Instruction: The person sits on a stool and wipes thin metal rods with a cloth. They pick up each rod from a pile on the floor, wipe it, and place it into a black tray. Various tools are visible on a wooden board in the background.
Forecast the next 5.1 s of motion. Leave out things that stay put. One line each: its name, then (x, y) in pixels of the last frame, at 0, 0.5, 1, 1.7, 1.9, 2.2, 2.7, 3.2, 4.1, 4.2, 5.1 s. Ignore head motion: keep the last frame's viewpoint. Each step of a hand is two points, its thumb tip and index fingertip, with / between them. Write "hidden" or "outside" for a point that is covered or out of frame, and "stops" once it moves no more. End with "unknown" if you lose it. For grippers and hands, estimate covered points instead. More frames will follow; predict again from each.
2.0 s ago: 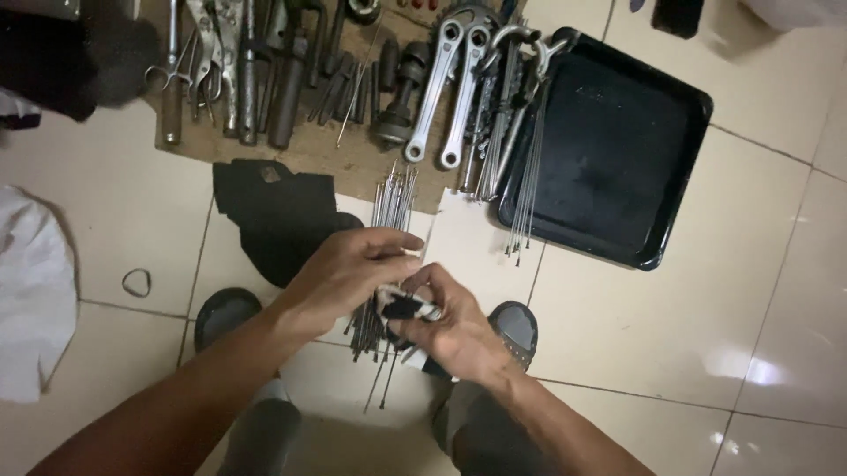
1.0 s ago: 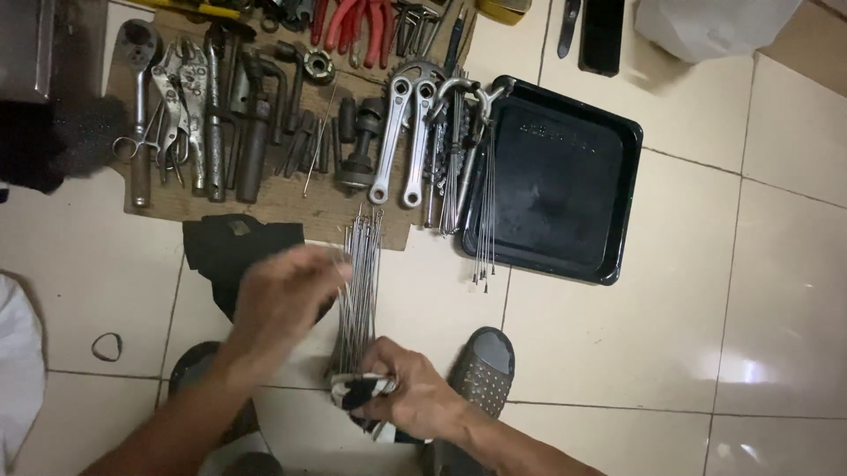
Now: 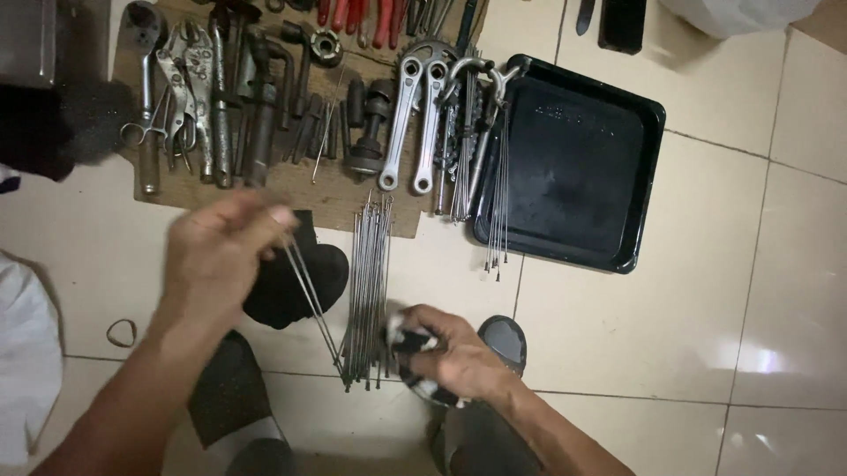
black and white cloth: (417, 357) (414, 390) (539, 269) (447, 323) (411, 320) (426, 320) (418, 316) (429, 287) (463, 261) (482, 255) (438, 288)
pair of thin metal spokes: (308, 294) (370, 298) (518, 197) hidden hidden hidden hidden hidden hidden hidden hidden
pair of thin metal spokes: hidden hidden hidden (350, 295) (344, 296) (343, 301) (368, 308) (402, 306) (405, 267) (406, 262) (433, 262)
left hand: (284, 218)/(288, 203) (372, 248)/(375, 240) (356, 327)/(340, 321) (353, 327)/(344, 323) (345, 327)/(342, 321) (345, 335)/(340, 330) (366, 333)/(367, 326) (394, 332)/(392, 334) (372, 309)/(377, 310) (368, 311)/(372, 312) (381, 317)/(384, 318)
right hand: (400, 360)/(391, 341) (386, 370)/(383, 368) (504, 235)/(511, 228) (417, 335)/(428, 299) (409, 344)/(405, 311) (419, 330)/(423, 310) (399, 312)/(403, 300) (405, 285)/(419, 261) (440, 254)/(457, 237) (463, 245)/(478, 236) (419, 259)/(431, 251)

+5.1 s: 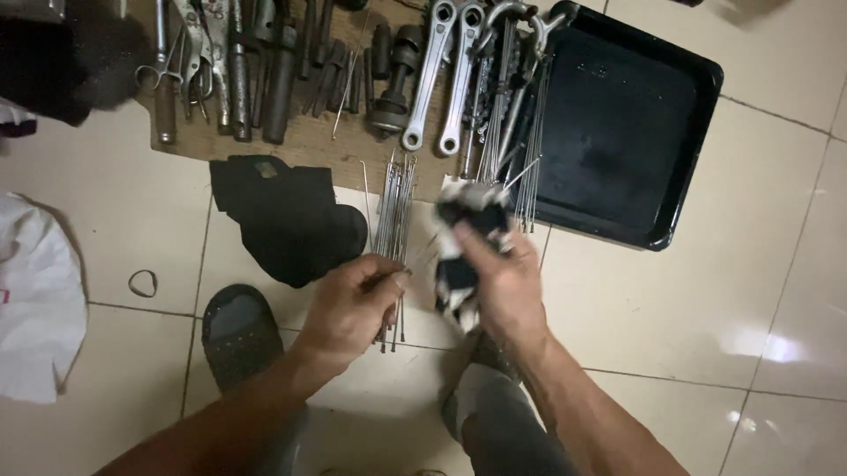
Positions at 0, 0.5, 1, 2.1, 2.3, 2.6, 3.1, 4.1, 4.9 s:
black and white cloth: (466, 251) (432, 262) (449, 254) (455, 247) (495, 215) (448, 271) (496, 212) (478, 273) (430, 301)
pair of thin metal spokes: (461, 225) (453, 226) (460, 227) (456, 224) (452, 229) (437, 231) (452, 234) (415, 268) (429, 245)
left hand: (401, 280)/(404, 281) (404, 278)/(407, 275) (404, 281)/(407, 285) (406, 278)/(415, 281) (395, 284)/(403, 294) (393, 279)/(398, 298) (398, 293)/(398, 311) (405, 290)/(410, 278) (401, 285)/(401, 273)
right hand: (448, 219)/(461, 211) (407, 248)/(416, 219) (453, 219)/(457, 196) (445, 237)/(441, 198) (491, 187)/(496, 153) (448, 246)/(444, 222) (500, 174)/(508, 147) (435, 291)/(429, 289) (403, 255)/(404, 255)

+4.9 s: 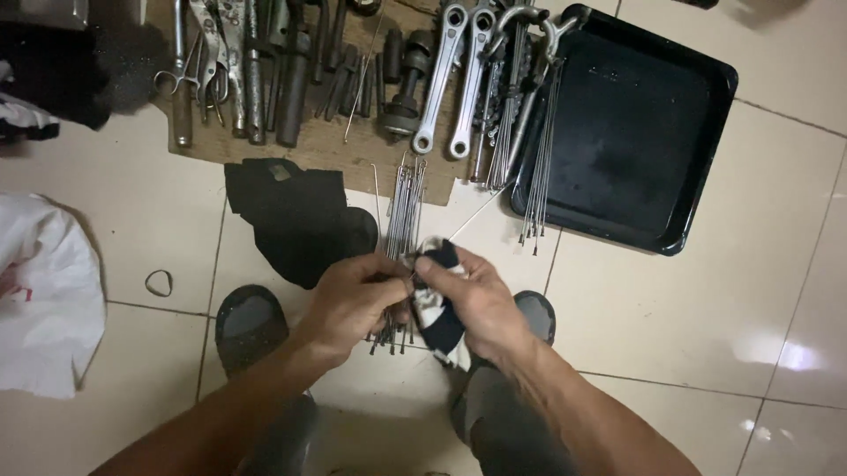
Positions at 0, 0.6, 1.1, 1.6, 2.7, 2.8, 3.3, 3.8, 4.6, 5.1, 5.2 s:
black and white cloth: (441, 304) (474, 271) (491, 244) (453, 289) (495, 249) (510, 237) (474, 274) (501, 254) (465, 271) (473, 295) (468, 303)
pair of thin metal spokes: (439, 249) (443, 245) (448, 244) (454, 246) (458, 247) (459, 247) (462, 238) (450, 243) (422, 262) (441, 243) (446, 237)
left hand: (412, 288)/(411, 276) (408, 284)/(411, 280) (410, 283)/(414, 282) (417, 273)/(421, 275) (418, 290)/(420, 287) (413, 291)/(416, 289) (412, 279)/(419, 278) (399, 283)/(405, 284) (385, 268)/(387, 266) (373, 205)/(359, 172) (371, 212)/(366, 216)
right hand: (414, 258)/(415, 258) (466, 226)/(468, 221) (484, 210)/(496, 190) (426, 258)/(435, 247) (486, 210)/(492, 211) (503, 194)/(508, 196) (448, 272)/(421, 249) (491, 241)/(465, 223) (457, 271)/(441, 245) (462, 284)/(450, 283) (443, 286)/(440, 274)

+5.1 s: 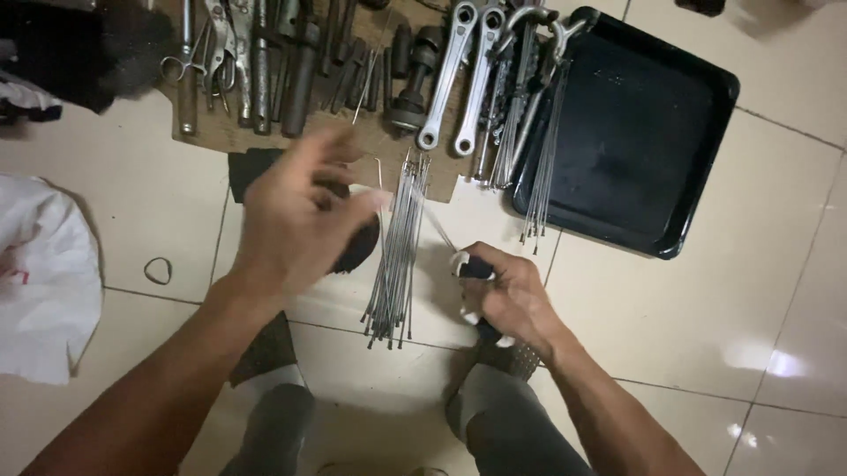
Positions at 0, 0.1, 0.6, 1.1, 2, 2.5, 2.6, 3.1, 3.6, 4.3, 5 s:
black and white cloth: (478, 294) (473, 301) (460, 299) (523, 247) (495, 292) (592, 227) (584, 216) (541, 243) (452, 294) (459, 302) (447, 312)
pair of thin metal spokes: (447, 241) (453, 235) (491, 213) (482, 203) (460, 238) (592, 155) (576, 152) hidden hidden hidden hidden
pair of thin metal spokes: hidden hidden hidden hidden hidden hidden hidden hidden (384, 246) (388, 260) (440, 272)
left hand: (386, 200)/(372, 166) (383, 207)/(375, 211) (424, 277)/(427, 260) (417, 271)/(419, 261) (429, 292)/(429, 285) (410, 278)/(395, 275) (395, 281)/(376, 278) (396, 284)/(376, 282) (392, 276)/(381, 268) (395, 296)/(393, 286) (426, 307)/(428, 306)
right hand: (468, 282)/(455, 281) (448, 284)/(446, 271) (435, 260)/(442, 258) (517, 199)/(531, 199) (474, 251)/(479, 264) (558, 194)/(566, 190) (554, 193)/(565, 187) (502, 230)/(521, 207) (451, 309)/(455, 274) (434, 291)/(433, 280) (426, 300)/(428, 278)

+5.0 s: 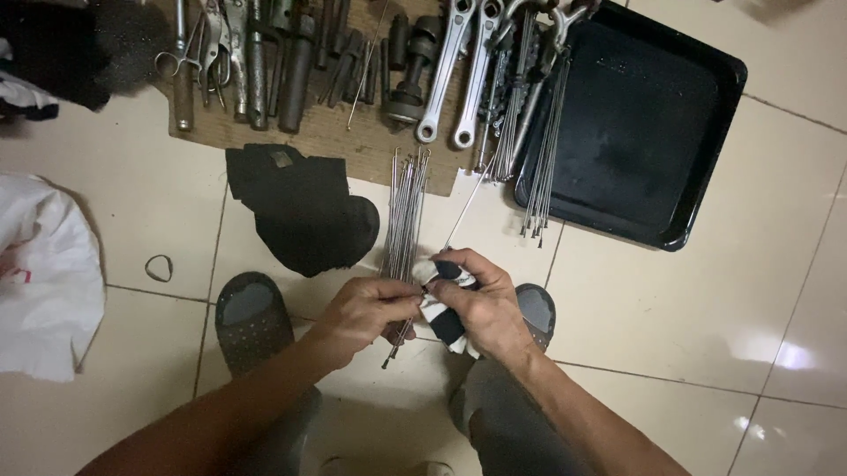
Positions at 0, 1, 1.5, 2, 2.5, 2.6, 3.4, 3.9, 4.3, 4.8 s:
black and white cloth: (446, 304) (461, 296) (500, 248) (458, 296) (525, 229) (493, 257) (496, 255) (535, 212) (457, 287) (482, 260)
pair of thin metal spokes: (438, 264) (468, 252) (470, 256) (454, 255) (469, 262) (463, 260) (469, 253) (470, 259) (449, 253) (488, 222)
left hand: (425, 299)/(428, 298) (419, 312)/(422, 313) (420, 321)/(420, 328) (428, 301)/(426, 293) (420, 319)/(423, 319) (421, 311)/(426, 313) (416, 317)/(416, 326) (424, 324)/(418, 329) (418, 305)/(425, 305) (400, 287)/(414, 281)
right hand: (424, 292)/(426, 270) (446, 270)/(458, 267) (497, 228)/(510, 202) (445, 279)/(451, 247) (516, 206)/(534, 183) (478, 246)/(488, 216) (493, 230)/(504, 214) (529, 187)/(547, 167) (447, 257)/(451, 249) (474, 234)/(484, 221)

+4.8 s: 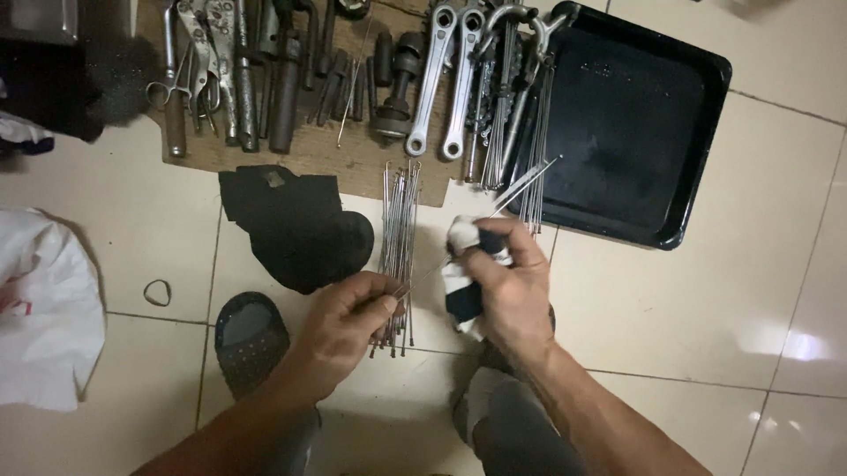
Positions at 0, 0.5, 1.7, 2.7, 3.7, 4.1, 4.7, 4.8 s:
black and white cloth: (467, 272) (505, 236) (503, 244) (516, 223) (408, 349) (417, 345) (416, 343) (405, 357)
pair of thin metal spokes: (472, 234) (455, 247) (451, 271) (452, 275) (393, 299) (394, 304) (371, 264) (354, 252)
left hand: (390, 303)/(403, 295) (391, 310)/(398, 321) (402, 336)/(405, 343) (413, 352)/(412, 351) (393, 243)/(399, 234) (393, 250)/(388, 243) (370, 223)/(364, 216) (350, 216)/(345, 202)
right hand: (459, 247)/(468, 234) (497, 215)/(516, 197) (497, 226)/(512, 208) (508, 209)/(521, 181) (419, 353)/(386, 336) (423, 352)/(391, 334) (393, 349)/(372, 329) (395, 364)/(375, 348)

